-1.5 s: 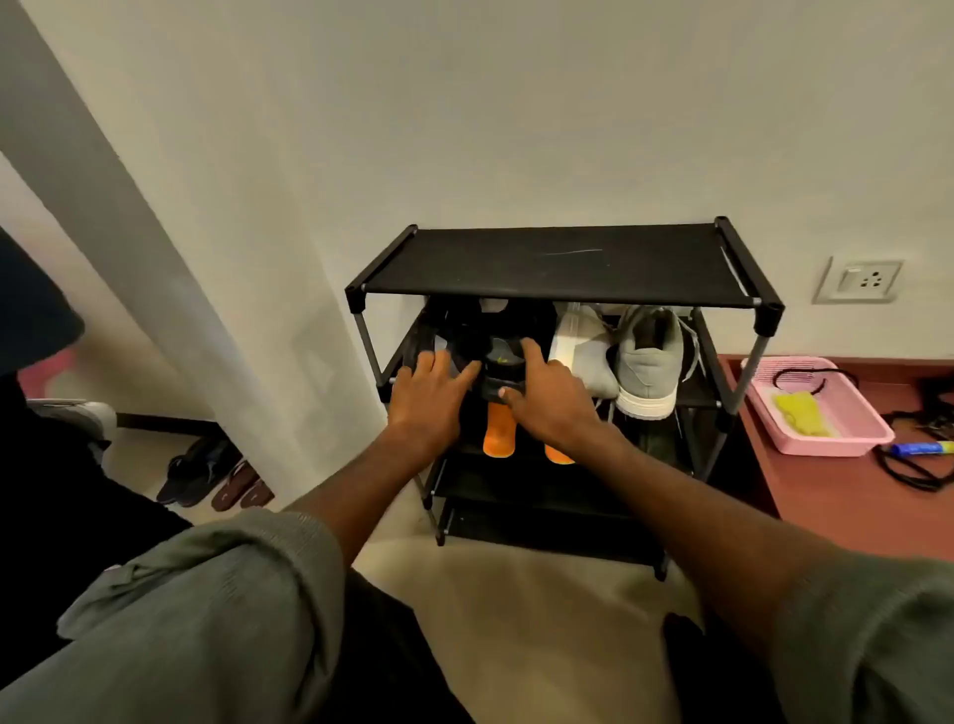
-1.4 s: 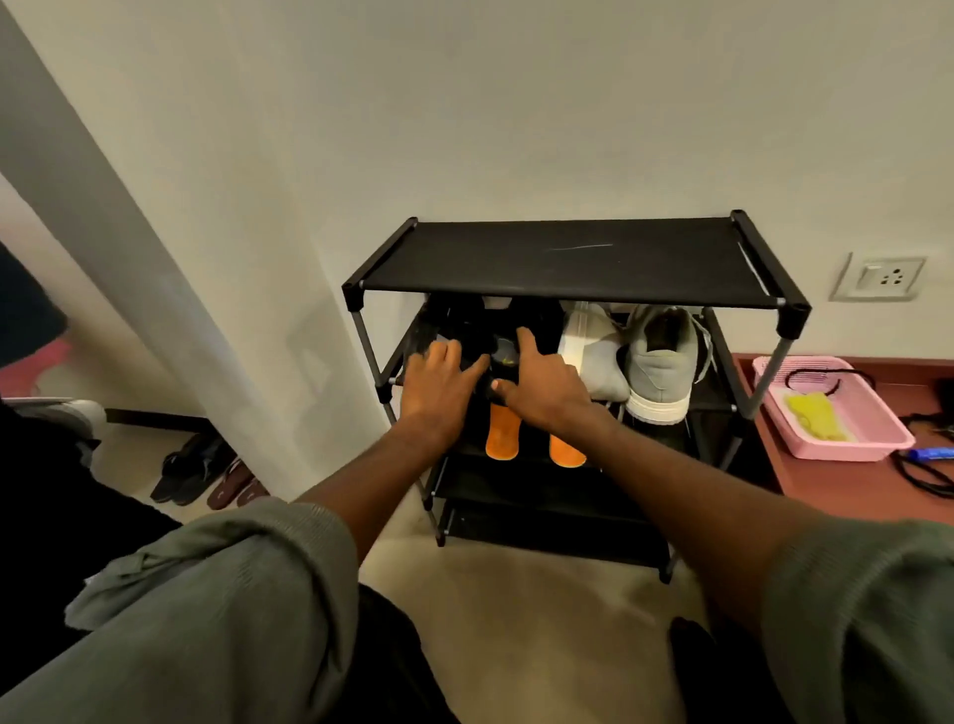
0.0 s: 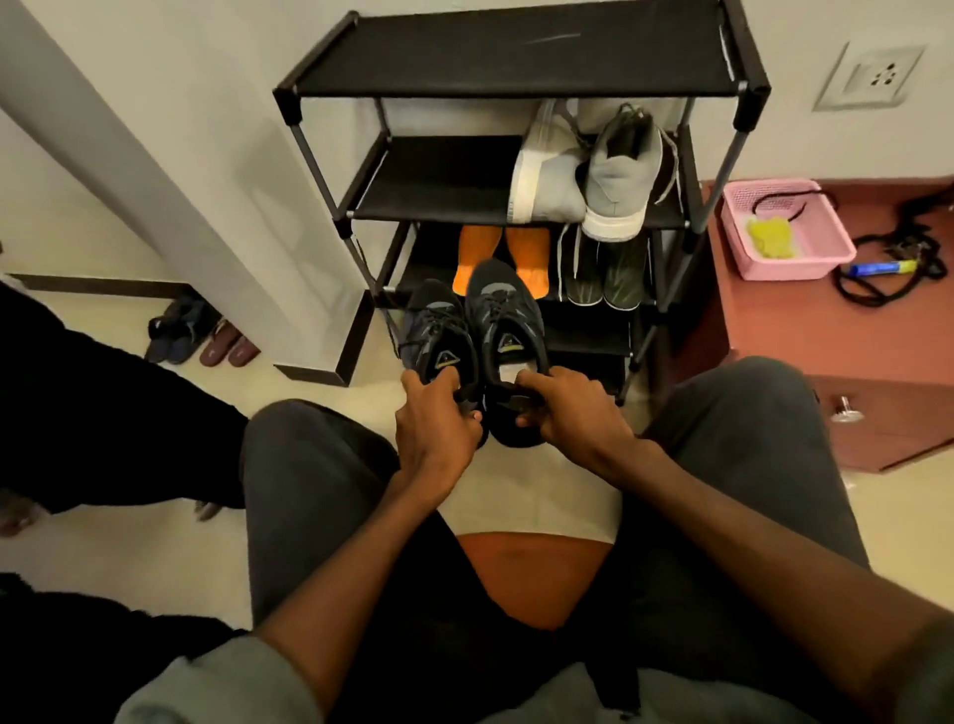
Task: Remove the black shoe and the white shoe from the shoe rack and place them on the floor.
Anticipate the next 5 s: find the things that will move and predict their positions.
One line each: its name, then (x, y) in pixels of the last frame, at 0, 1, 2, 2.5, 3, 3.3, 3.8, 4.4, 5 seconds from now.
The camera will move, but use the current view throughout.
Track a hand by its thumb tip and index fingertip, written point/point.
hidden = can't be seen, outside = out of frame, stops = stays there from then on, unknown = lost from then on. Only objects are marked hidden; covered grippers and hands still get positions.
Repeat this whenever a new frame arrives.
black shoe (left of pair): (438, 343) (456, 421) (465, 438) stops
black shoe (right of pair): (507, 340) (508, 428) (514, 449) stops
white and grey sneaker (left of pair): (547, 167) (547, 167) (547, 167) (550, 140) (549, 149) (538, 190) (533, 327) (571, 433) (557, 440)
white and grey sneaker (right of pair): (623, 169) (623, 169) (623, 169) (620, 153) (618, 165) (614, 190) (603, 312) (618, 423) (601, 440)
left hand: (478, 410)/(462, 389) (475, 464)/(453, 466) (521, 249)/(519, 244) (558, 219)/(576, 173) (555, 186)/(545, 165) (560, 242)/(541, 209) (561, 399)/(548, 372) (585, 438)/(571, 423) (567, 481)/(559, 460)
right hand: (524, 420)/(516, 394) (517, 473)/(524, 463) (582, 258)/(579, 248) (591, 198)/(622, 168) (591, 200)/(614, 185) (583, 255)/(601, 238) (589, 417)/(605, 392) (604, 437)/(628, 415) (587, 468)/(602, 465)

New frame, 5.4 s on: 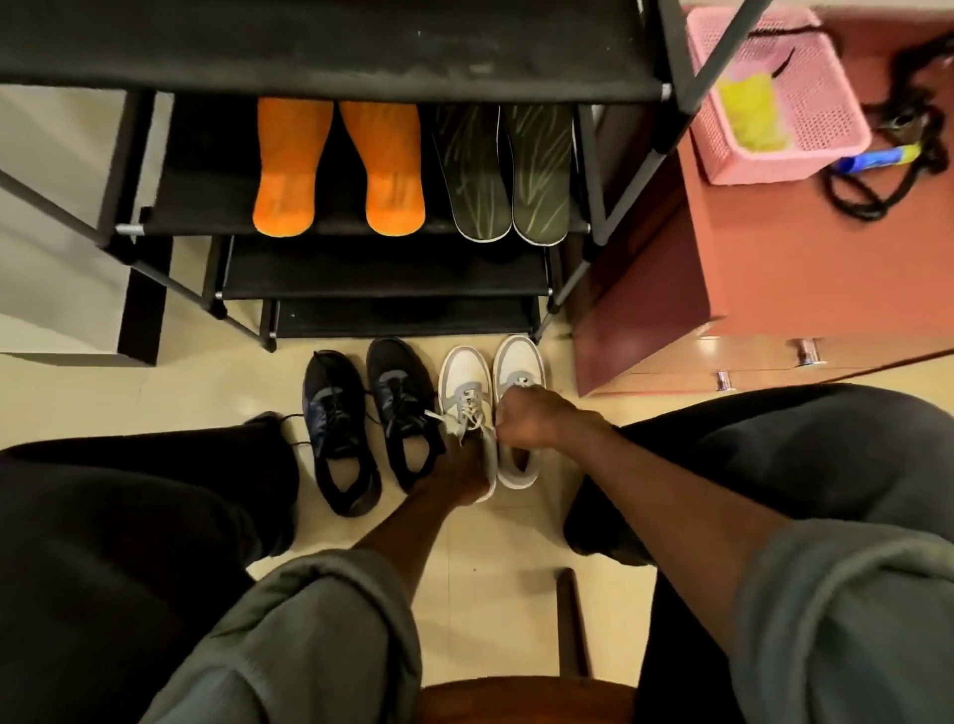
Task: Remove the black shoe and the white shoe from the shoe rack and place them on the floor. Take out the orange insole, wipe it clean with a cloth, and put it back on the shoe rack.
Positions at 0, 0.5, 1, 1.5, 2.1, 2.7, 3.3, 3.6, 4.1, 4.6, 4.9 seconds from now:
orange insole: (388, 161) (388, 161) (388, 161) (362, 138) (453, 282) (676, 202) (659, 178) (632, 175) (464, 233) (409, 192) (417, 192)
second orange insole: (289, 161) (289, 161) (277, 154) (301, 168) (383, 153) stops
yellow cloth: (753, 112) (753, 112) (753, 112) (753, 112) (753, 112) (753, 112) (757, 92) (786, 58) (662, 179) (489, 142) (479, 139)
left hand: (477, 467)/(471, 437) (403, 267)/(417, 270) (280, 208)/(266, 226) (283, 218)/(295, 225) (348, 273)/(400, 316) (754, 88)/(693, 181) (634, 102)/(683, 140) (598, 94)/(657, 136) (390, 77)/(509, 146) (432, 109)/(457, 120) (454, 178)/(445, 140)
right hand: (503, 433)/(507, 428) (472, 240)/(465, 227) (382, 199)/(367, 195) (343, 177)/(341, 204) (502, 327)/(481, 318) (772, 247)/(770, 250) (742, 132)/(777, 126) (791, 100)/(786, 110) (679, 220)/(662, 176) (486, 145)/(486, 135) (503, 106)/(486, 111)

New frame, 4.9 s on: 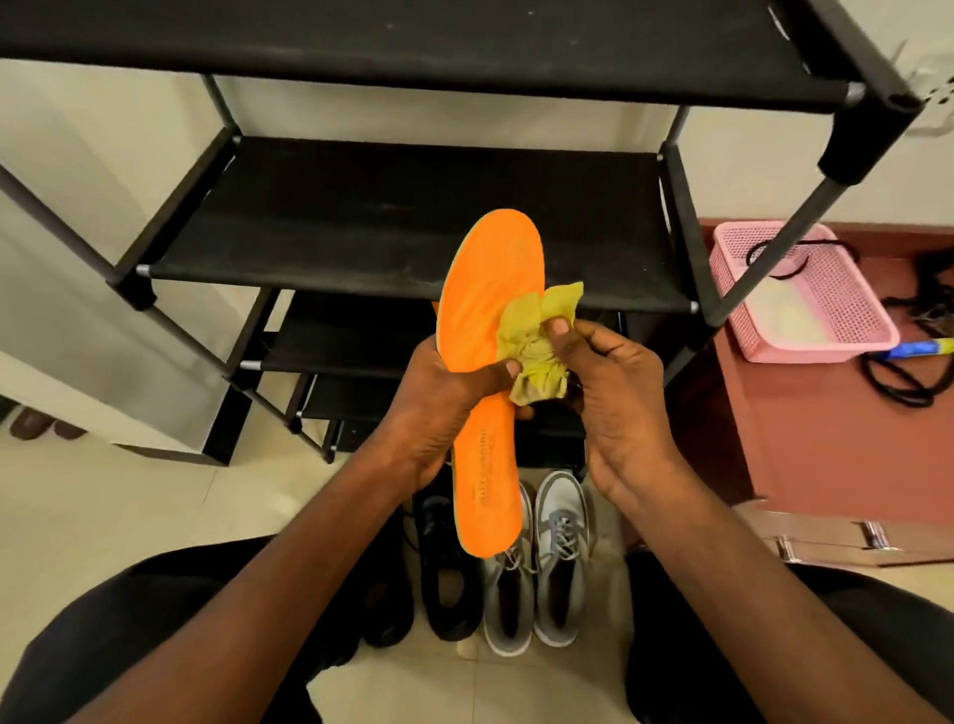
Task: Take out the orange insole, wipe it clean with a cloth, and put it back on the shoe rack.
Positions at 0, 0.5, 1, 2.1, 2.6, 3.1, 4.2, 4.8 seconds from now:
orange insole: (486, 381) (472, 381) (492, 453) (481, 484) (496, 474) (492, 469) (497, 483) (485, 479)
yellow cloth: (538, 342) (579, 331) (516, 340) (533, 336) (551, 312) (537, 315) (548, 324) (524, 340)
left hand: (516, 371)/(511, 338) (503, 342)/(510, 334) (479, 317)/(531, 332) (497, 349)/(544, 368) (496, 352)/(543, 363) (485, 334)/(534, 351) (494, 348)/(536, 365) (485, 342)/(527, 364)
right hand: (558, 324)/(545, 325) (578, 328)/(579, 304) (533, 373)/(526, 325) (549, 349)/(539, 323) (565, 334)/(565, 302) (553, 343)/(551, 309) (559, 347)/(558, 312) (551, 365)/(527, 335)

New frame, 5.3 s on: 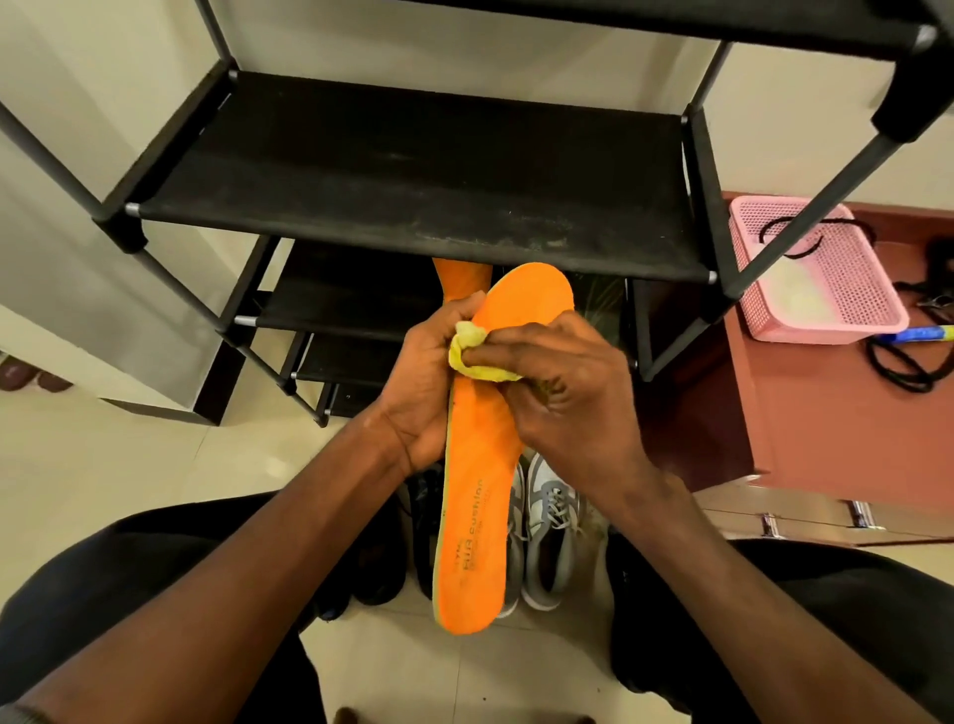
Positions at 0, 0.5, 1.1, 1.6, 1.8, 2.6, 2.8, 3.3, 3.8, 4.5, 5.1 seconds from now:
orange insole: (486, 445) (488, 445) (494, 447) (484, 439) (482, 441) (499, 453) (485, 448) (481, 449) (487, 443) (475, 441) (464, 434)
yellow cloth: (477, 354) (481, 353) (552, 293) (490, 325) (512, 319) (532, 300) (508, 323) (571, 275) (575, 294) (557, 308) (542, 333)
left hand: (490, 303)/(544, 334) (492, 301)/(541, 328) (503, 303)/(543, 322) (491, 302)/(540, 327) (493, 303)/(537, 325) (507, 317)/(552, 338) (498, 307)/(539, 329) (501, 302)/(545, 328) (517, 309)/(533, 281) (510, 304)/(508, 321) (519, 307)/(527, 322)
right hand: (511, 371)/(476, 348) (513, 361)/(488, 337) (566, 313)/(561, 284) (518, 351)/(503, 323) (535, 345)/(523, 316) (559, 323)/(550, 293) (535, 340)/(524, 311) (588, 298)/(584, 271) (587, 290)/(582, 265) (571, 305)/(587, 294) (515, 330)/(533, 304)

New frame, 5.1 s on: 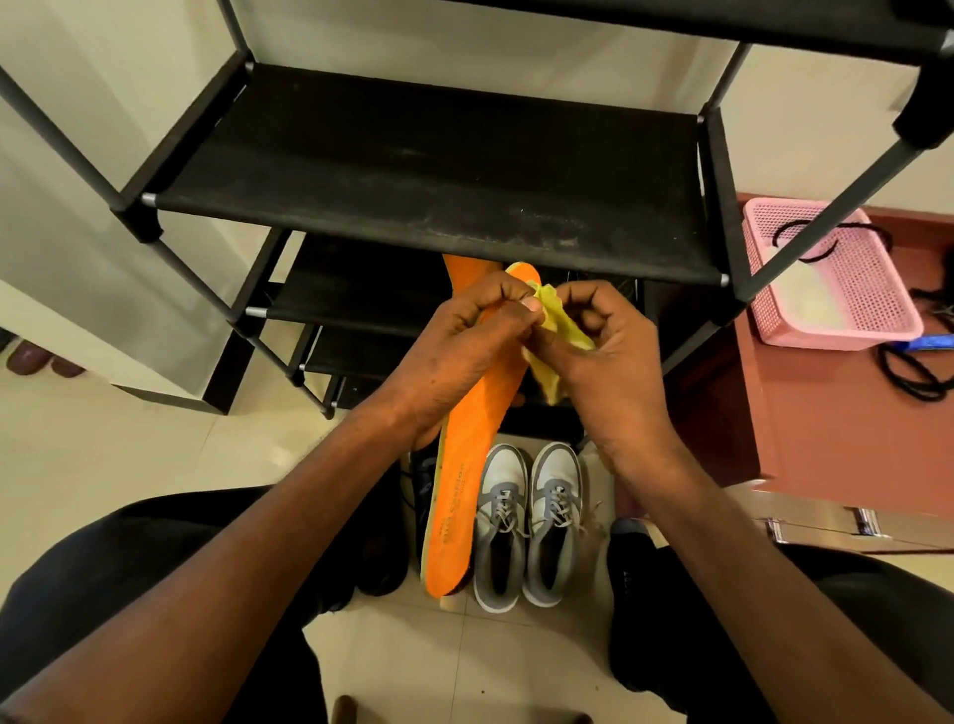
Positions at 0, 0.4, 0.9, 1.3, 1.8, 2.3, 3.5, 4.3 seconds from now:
yellow cloth: (552, 331) (556, 319) (594, 302) (526, 332) (509, 350) (589, 300) (558, 311) (543, 323)
left hand: (529, 306)/(536, 320) (541, 312)/(538, 315) (507, 292)/(524, 265) (500, 299)/(535, 334) (510, 300)/(541, 321) (518, 310)/(552, 334) (503, 298)/(533, 323) (477, 284)/(509, 300)
right hand: (524, 328)/(543, 302) (557, 309)/(554, 291) (599, 289)/(603, 270) (533, 349)/(531, 322) (518, 354)/(508, 331) (591, 307)/(590, 280) (563, 318)/(559, 296) (552, 333)/(539, 311)

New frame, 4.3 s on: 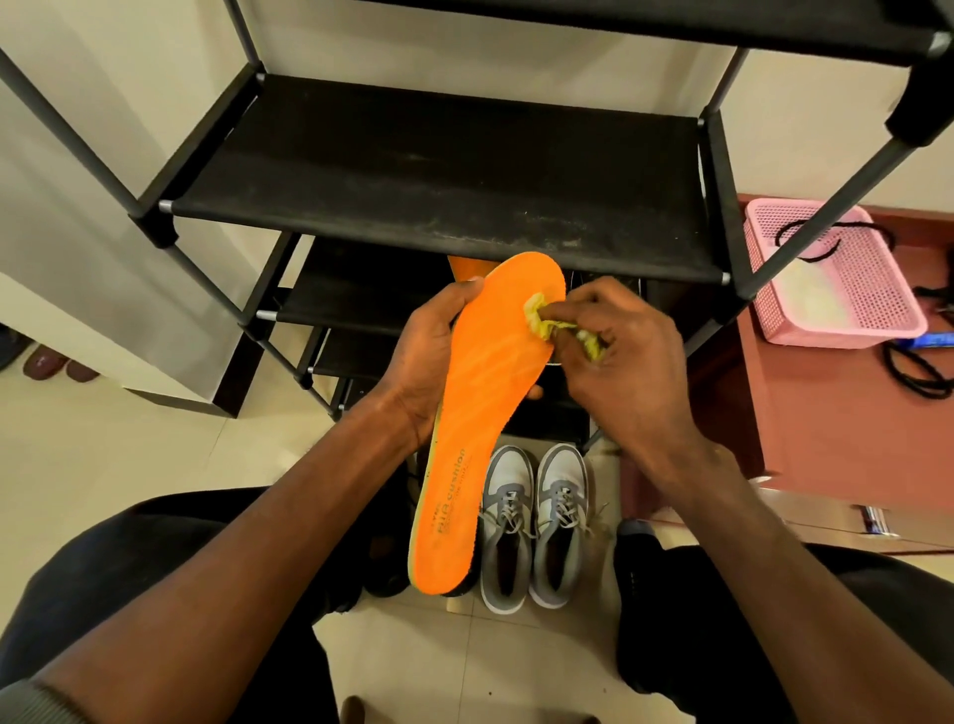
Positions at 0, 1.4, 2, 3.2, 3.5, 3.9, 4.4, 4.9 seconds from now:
orange insole: (474, 418) (503, 440) (510, 433) (499, 434) (501, 436) (498, 437) (488, 437) (485, 430)
yellow cloth: (547, 321) (531, 321) (592, 292) (543, 317) (565, 308) (553, 313) (542, 314) (530, 330)
left hand: (483, 284)/(514, 299) (512, 312)/(552, 331) (518, 300)/(554, 323) (514, 300)/(553, 316) (521, 305)/(560, 327) (521, 307)/(554, 330) (510, 310)/(548, 326) (502, 297)/(549, 323)
right hand: (556, 331)/(544, 310) (525, 329)/(522, 309) (600, 293)/(600, 269) (548, 325)/(541, 301) (567, 314)/(561, 290) (557, 318)/(549, 296) (551, 317)/(541, 293) (533, 332)/(522, 312)

